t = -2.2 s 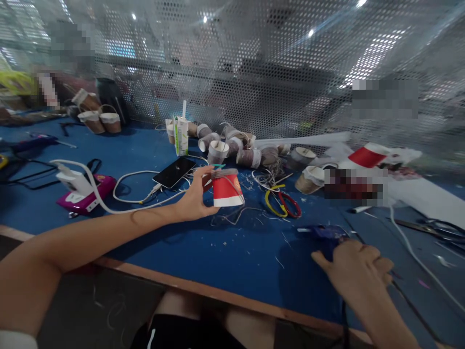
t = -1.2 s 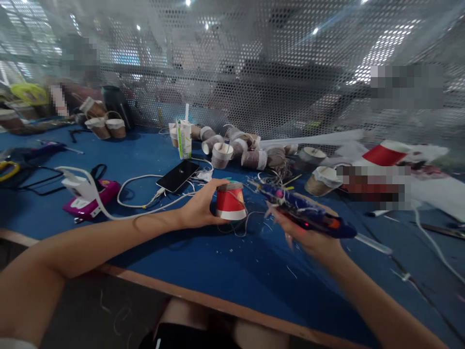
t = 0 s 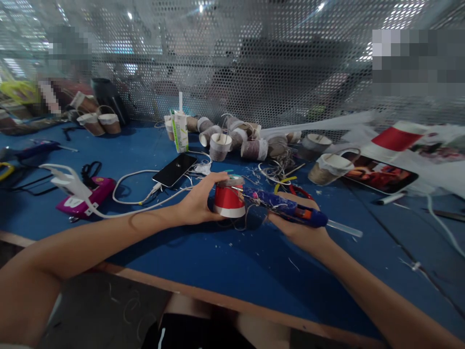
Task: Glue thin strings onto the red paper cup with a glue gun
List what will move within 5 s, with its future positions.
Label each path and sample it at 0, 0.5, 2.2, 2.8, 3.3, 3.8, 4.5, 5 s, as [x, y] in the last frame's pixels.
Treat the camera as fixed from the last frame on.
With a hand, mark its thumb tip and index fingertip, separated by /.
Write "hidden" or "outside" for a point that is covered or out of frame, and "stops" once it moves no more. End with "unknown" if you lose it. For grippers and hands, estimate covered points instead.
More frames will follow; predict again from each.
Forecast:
red paper cup: [230, 198] [230, 197] [228, 190] [226, 184] [226, 187] [225, 188] [229, 196] [229, 197]
blue glue gun: [292, 209] [296, 208] [347, 229] [350, 240] stops
thin gray string: [244, 219] [246, 216] [244, 214] [248, 191] [260, 181] [285, 173] [256, 193] [251, 197]
left hand: [228, 217]/[229, 178] [227, 216]/[227, 176] [227, 210]/[218, 171] [225, 205]/[215, 166] [222, 208]/[218, 167] [222, 208]/[219, 168] [224, 216]/[226, 174] [226, 214]/[228, 176]
right hand: [268, 208]/[278, 219] [270, 207]/[280, 218] [319, 228]/[373, 240] [254, 194]/[251, 183] [302, 182]/[294, 174] [317, 167]/[309, 165] [281, 198]/[274, 195] [258, 219]/[251, 210]

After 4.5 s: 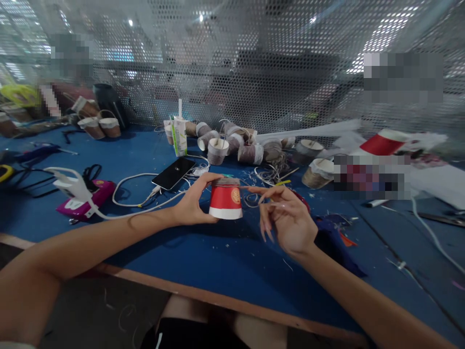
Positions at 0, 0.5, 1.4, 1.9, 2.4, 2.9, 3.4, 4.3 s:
red paper cup: [226, 199] [226, 199] [228, 202] [228, 203] [227, 201] [223, 202] [224, 202] [233, 207]
left hand: [221, 217]/[223, 178] [222, 216]/[225, 179] [223, 222]/[226, 180] [223, 224]/[224, 179] [222, 221]/[223, 179] [224, 218]/[229, 184] [224, 217]/[229, 184] [226, 228]/[228, 185]
right hand: [274, 200]/[268, 197] [252, 219]/[246, 212] [271, 206]/[266, 205] [279, 205]/[270, 202] [276, 192]/[273, 195] [246, 224]/[239, 219] [255, 221]/[245, 225] [240, 225]/[251, 181]

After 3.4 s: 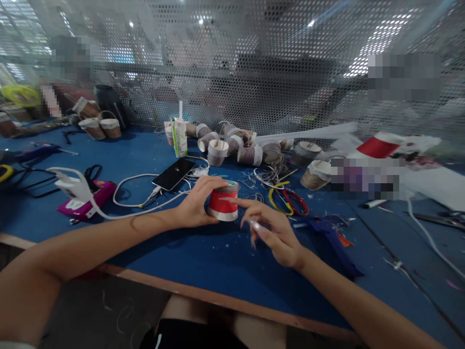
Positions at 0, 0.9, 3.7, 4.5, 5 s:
red paper cup: [224, 203] [233, 207] [229, 192] [228, 189] [225, 189]
blue glue gun: [331, 238] [331, 238] [308, 193] [307, 212] [282, 220]
thin gray string: hidden hidden [243, 218] [237, 223] [235, 228]
left hand: [223, 218]/[229, 185] [226, 228]/[228, 186] [225, 204]/[226, 177] [224, 204]/[223, 177] [222, 202]/[222, 173]
right hand: [255, 222]/[245, 225] [240, 225]/[250, 182] [289, 184]/[272, 193] [276, 200]/[259, 213] [255, 216]/[258, 220]

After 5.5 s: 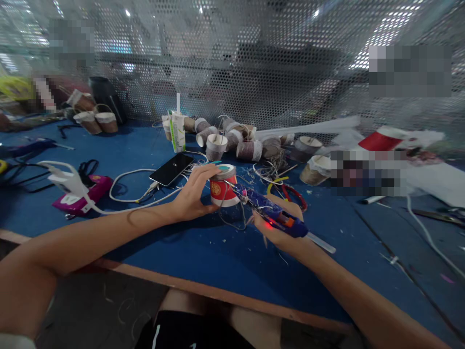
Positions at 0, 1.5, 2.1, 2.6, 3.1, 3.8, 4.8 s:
blue glue gun: [278, 214] [282, 202] [323, 210] [336, 231] stops
thin gray string: [232, 224] [234, 224] [234, 223] [238, 213] [246, 192] [256, 172] [242, 195]
left hand: [220, 199]/[222, 169] [220, 202]/[220, 169] [222, 205]/[217, 167] [220, 200]/[211, 163] [217, 198]/[214, 165] [217, 205]/[217, 170] [220, 210]/[225, 175]
right hand: [251, 209]/[260, 219] [256, 201]/[270, 213] [293, 208]/[327, 220] [242, 214]/[257, 202] [261, 194]/[273, 201] [287, 181]/[285, 182] [260, 210]/[255, 215]

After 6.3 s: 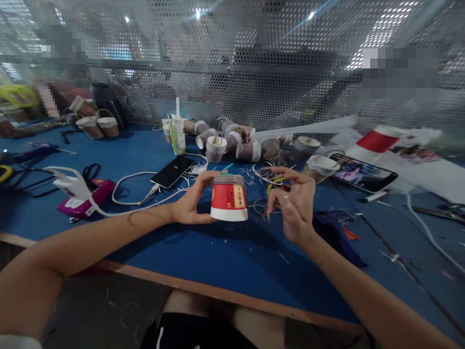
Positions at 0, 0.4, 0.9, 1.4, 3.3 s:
red paper cup: [229, 198] [234, 206] [231, 195] [230, 193] [226, 183]
blue glue gun: [334, 232] [334, 232] [334, 232] [334, 232] [369, 208]
thin gray string: [257, 204] [253, 205] [248, 206] [249, 205] [242, 219]
left hand: [218, 222]/[222, 176] [221, 229]/[228, 176] [224, 212]/[223, 171] [222, 209]/[224, 171] [219, 199]/[216, 164]
right hand: [271, 196]/[279, 182] [241, 225]/[251, 183] [241, 221]/[253, 179] [262, 220]/[263, 204] [336, 206]/[338, 215]

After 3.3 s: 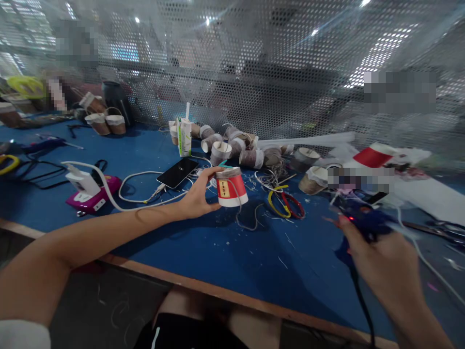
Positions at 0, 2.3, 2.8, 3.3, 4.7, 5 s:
blue glue gun: [363, 219] hidden [290, 208] [294, 206] [309, 233] [311, 235]

